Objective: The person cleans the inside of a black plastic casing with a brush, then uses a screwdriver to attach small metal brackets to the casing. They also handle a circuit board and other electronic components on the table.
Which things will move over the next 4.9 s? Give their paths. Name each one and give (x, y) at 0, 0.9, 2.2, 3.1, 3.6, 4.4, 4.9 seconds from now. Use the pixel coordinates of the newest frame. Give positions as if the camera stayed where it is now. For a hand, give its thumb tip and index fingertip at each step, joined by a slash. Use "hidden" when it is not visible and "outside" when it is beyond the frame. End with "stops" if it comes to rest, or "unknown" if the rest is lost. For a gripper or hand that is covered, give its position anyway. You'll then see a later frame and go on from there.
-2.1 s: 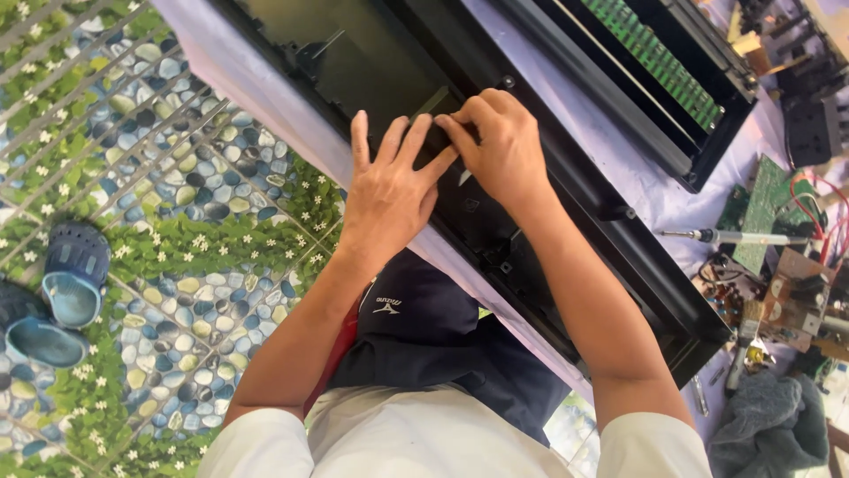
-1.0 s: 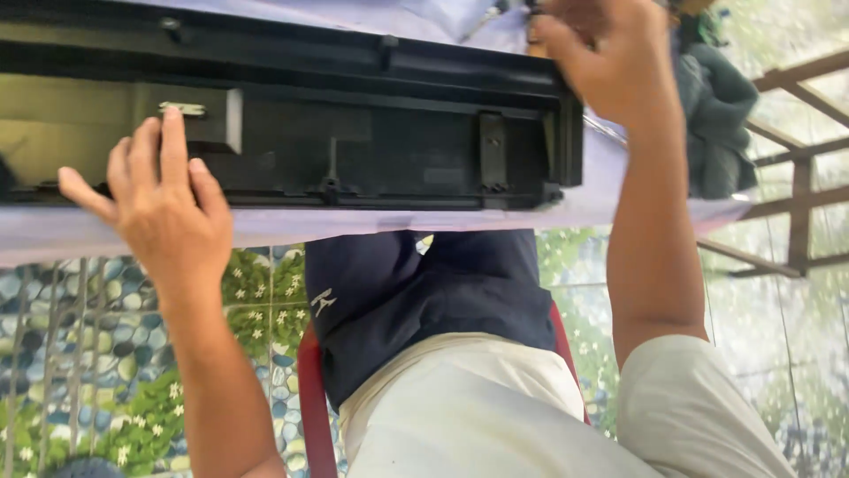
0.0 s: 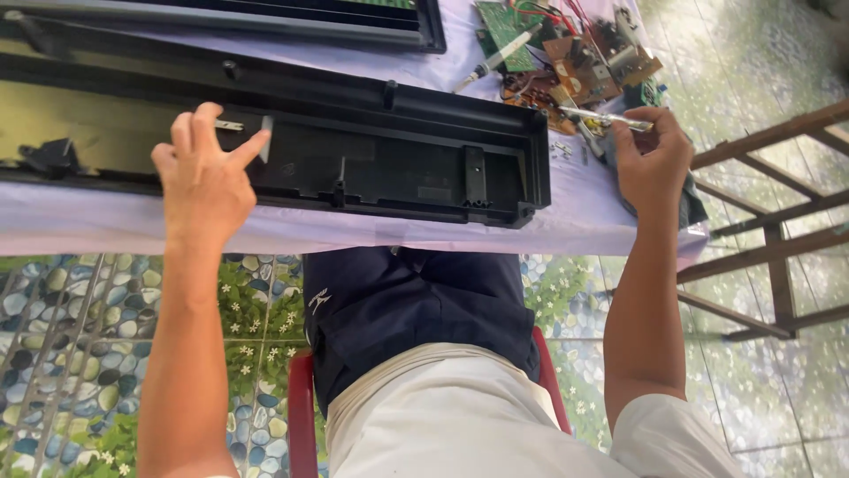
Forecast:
clear-handled tester screwdriver: (605, 118) (273, 49) (195, 82) (186, 80) (193, 78) (191, 69) (188, 69)
left hand: (225, 165)/(261, 135) (231, 170)/(244, 139) (234, 168)/(239, 145) stops
right hand: (616, 120)/(624, 118) (280, 46)/(287, 37) (193, 77)/(183, 59) (183, 71)/(166, 51) (183, 71)/(165, 45) (166, 70)/(182, 57) (160, 68)/(161, 51)

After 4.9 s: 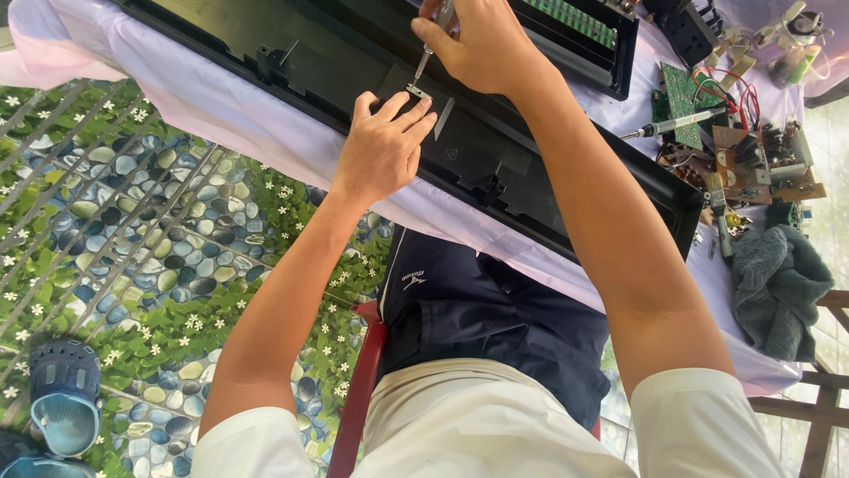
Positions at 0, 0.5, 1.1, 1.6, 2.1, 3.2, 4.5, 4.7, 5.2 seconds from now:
clear-handled tester screwdriver: (436, 32) (433, 30) (438, 27) (437, 18) (436, 25) (454, 35) (470, 35) (465, 42) (456, 44)
left hand: (414, 135)/(432, 116) (417, 138)/(436, 116) (417, 135)/(439, 115) (422, 138)/(450, 120) (422, 135)/(450, 122) (429, 134)/(457, 122) (426, 133)/(445, 122) stops
right hand: (420, 24)/(430, 10) (408, 21)/(432, 14) (408, 24)/outside (415, 27)/outside (413, 28)/outside (437, 34)/outside (460, 33)/(478, 19) (453, 34)/(471, 14) (440, 36)/outside

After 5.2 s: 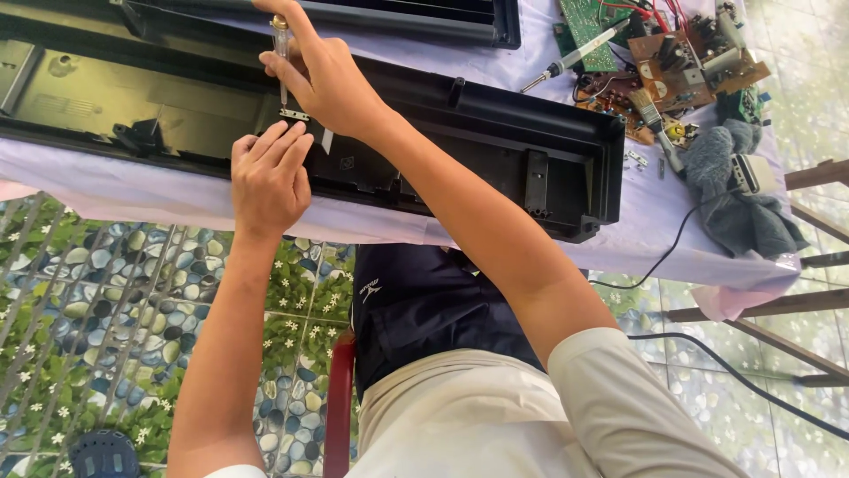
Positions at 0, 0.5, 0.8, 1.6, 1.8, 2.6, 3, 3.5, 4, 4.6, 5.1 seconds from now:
clear-handled tester screwdriver: (281, 60) (281, 60) (277, 53) (274, 65) (273, 68) (282, 60) (339, 39) (635, 104) hidden hidden hidden
white power bank with black cable: (753, 173) (753, 173) (753, 173) (753, 173) (753, 173) (753, 173) (753, 173) (753, 173) (753, 173) (755, 176) outside
right hand: (263, 58)/(257, 4) (264, 61)/(254, 5) (261, 60)/(248, 6) (250, 53)/(257, 51) (241, 48)/(285, 57) (259, 50)/(286, 64) (326, 27)/outside (652, 64)/(667, 39) (578, 378)/(574, 380) (751, 152)/(781, 180) outside

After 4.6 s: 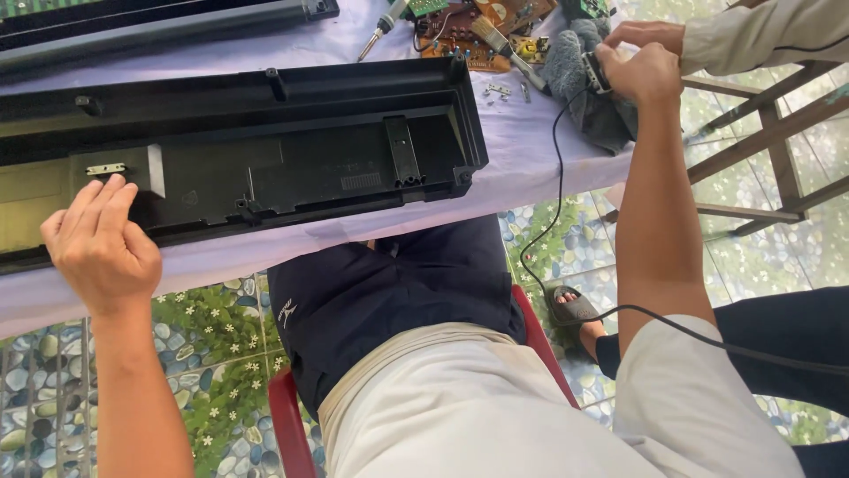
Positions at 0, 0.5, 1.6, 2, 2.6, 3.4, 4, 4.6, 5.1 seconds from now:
clear-handled tester screwdriver: hidden hidden hidden hidden hidden hidden hidden (645, 191) (524, 222)
white power bank with black cable: (610, 69) (700, 36) (553, 245) (546, 235) (547, 217) (583, 195) (582, 191) (576, 197) (576, 197)
left hand: (111, 217)/(136, 189) (115, 216)/(138, 188) (393, 249)/(396, 245) (415, 220)/(432, 229) (442, 212)/(454, 211) (465, 239)/(476, 240) (463, 243)/(475, 247) (414, 272)/(425, 275) (9, 216)/outside
right hand: (599, 46)/(637, 64) (695, 27)/(736, 18) (558, 261)/(564, 242) (551, 252)/(557, 230) (553, 227)/(560, 206) (585, 175)/(597, 184) (578, 181)/(594, 181) (651, 157)/(636, 165) (676, 158)/(676, 163)

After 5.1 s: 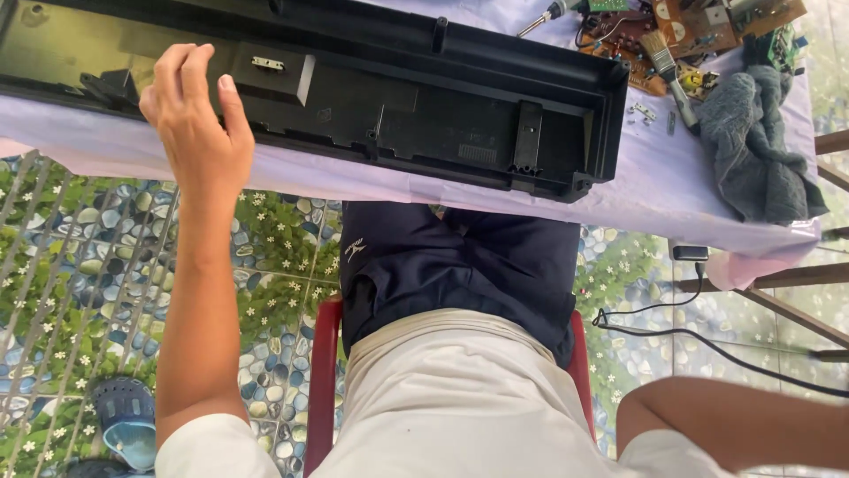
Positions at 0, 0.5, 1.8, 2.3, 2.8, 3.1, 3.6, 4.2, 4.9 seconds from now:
clear-handled tester screwdriver: (648, 255) (481, 233) (686, 126) outside outside (687, 51) (651, 97) (653, 92) (707, 34)
left hand: (222, 78)/(212, 49) (228, 91)/(238, 98) (170, 41)/(202, 75) (184, 16)/(214, 63) (190, 7)/(221, 50) (186, 12)/(219, 62) (179, 21)/(211, 62) stops
right hand: (816, 253)/(813, 257) (469, 225)/(465, 216) (670, 115)/(672, 113) outside outside (661, 47)/(659, 46) (640, 92)/(640, 77) (635, 87)/(636, 85) unknown

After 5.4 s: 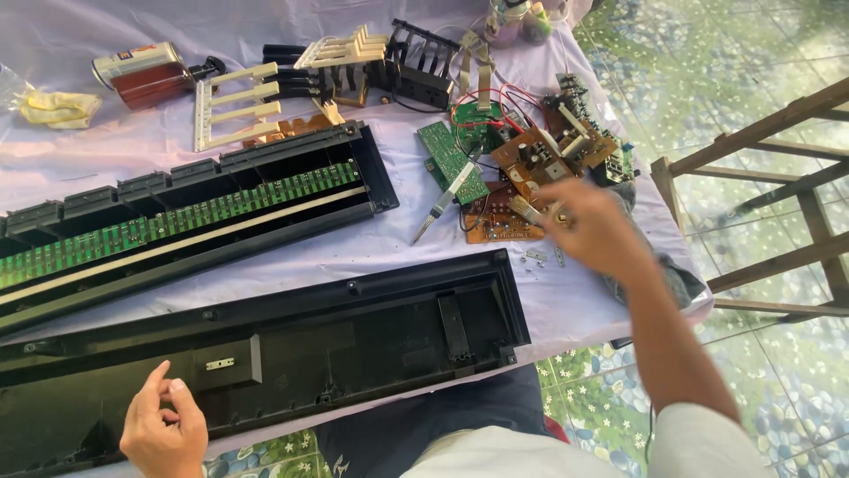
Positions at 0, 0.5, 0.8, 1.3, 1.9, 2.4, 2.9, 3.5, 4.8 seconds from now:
clear-handled tester screwdriver: (561, 216) (536, 263) (531, 261) (536, 262) (537, 253) (387, 279) (248, 352) (246, 348) (227, 363)
left hand: (171, 382)/(166, 364) (209, 378)/(201, 359) (198, 379)/(187, 359) (200, 376)/(204, 356) (197, 374)/(204, 356) (200, 381)/(199, 365) (204, 379)/(202, 369) stops
right hand: (542, 222)/(540, 199) (521, 262)/(517, 254) (518, 262)/(520, 253) (524, 261)/(524, 254) (529, 254)/(522, 246) (377, 282)/(362, 281) (238, 373)/(224, 375) (234, 366)/(223, 363) (226, 375)/(213, 371)

